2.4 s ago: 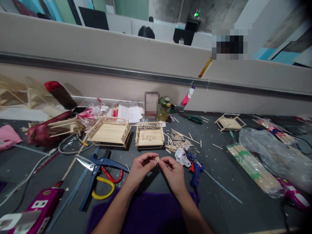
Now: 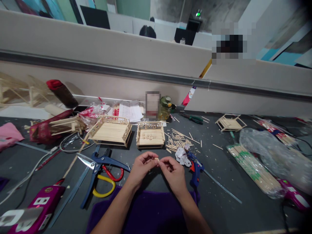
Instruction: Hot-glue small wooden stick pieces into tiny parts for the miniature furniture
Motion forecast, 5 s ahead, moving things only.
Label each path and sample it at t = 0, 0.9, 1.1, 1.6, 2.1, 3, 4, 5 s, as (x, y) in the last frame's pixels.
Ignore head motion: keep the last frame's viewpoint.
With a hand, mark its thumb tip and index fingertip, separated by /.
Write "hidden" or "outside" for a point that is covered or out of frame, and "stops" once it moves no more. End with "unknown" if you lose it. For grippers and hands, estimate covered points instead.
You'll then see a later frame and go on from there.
small wooden stick part: (157, 159) (158, 159) (159, 159) (159, 160) (161, 161) hidden hidden (159, 167)
left hand: (159, 160)/(158, 158) (160, 161)/(158, 157) (160, 162)/(158, 158) (160, 162)/(160, 158) (158, 161)/(158, 155) (164, 168)/(167, 164) (157, 164)/(157, 161) (159, 172)/(157, 163)
right hand: (160, 162)/(159, 164) (161, 162)/(159, 164) (161, 162)/(160, 164) (161, 162)/(161, 165) (162, 161)/(163, 163) (178, 178)/(176, 176) (168, 168)/(167, 164) (161, 169)/(160, 167)

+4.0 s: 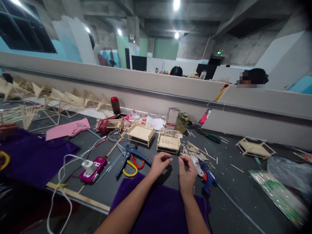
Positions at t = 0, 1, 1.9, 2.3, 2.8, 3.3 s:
right hand: (181, 159)/(180, 158) (175, 161)/(175, 160) stops

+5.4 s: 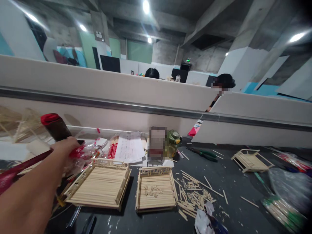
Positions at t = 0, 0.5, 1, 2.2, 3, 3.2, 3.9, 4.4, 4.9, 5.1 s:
smartphone in a red case: hidden (46, 122) hidden outside outside outside outside outside outside outside

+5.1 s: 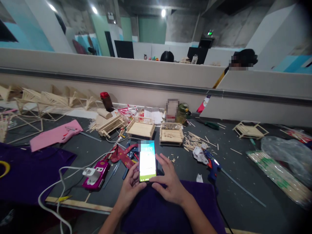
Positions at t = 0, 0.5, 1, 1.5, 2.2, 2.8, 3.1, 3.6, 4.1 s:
right hand: (154, 184)/(150, 181) (159, 165)/(160, 149) (161, 171)/(156, 161) (156, 176)/(150, 169) (158, 174)/(153, 166) (159, 174)/(153, 166) (163, 175)/(156, 170) stops

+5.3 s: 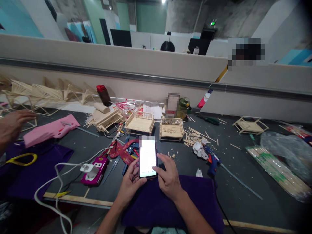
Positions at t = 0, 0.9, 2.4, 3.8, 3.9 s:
smartphone in a red case: (147, 157) (147, 157) (148, 157) (148, 154) (149, 150)
right hand: (162, 172)/(153, 168) (159, 176)/(148, 173) (167, 159)/(162, 155) (156, 152)/(153, 153) (158, 148)/(155, 149)

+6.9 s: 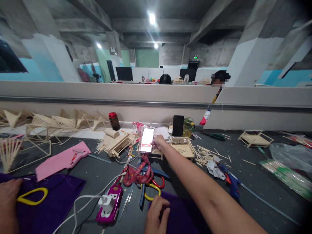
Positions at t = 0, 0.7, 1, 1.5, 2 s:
left hand: (168, 207)/(171, 209) (170, 189)/(169, 186) unknown
right hand: (150, 134)/(151, 135) (182, 172)/(177, 175) outside/(175, 199) (248, 196)/(211, 190) (230, 206)/(218, 193)

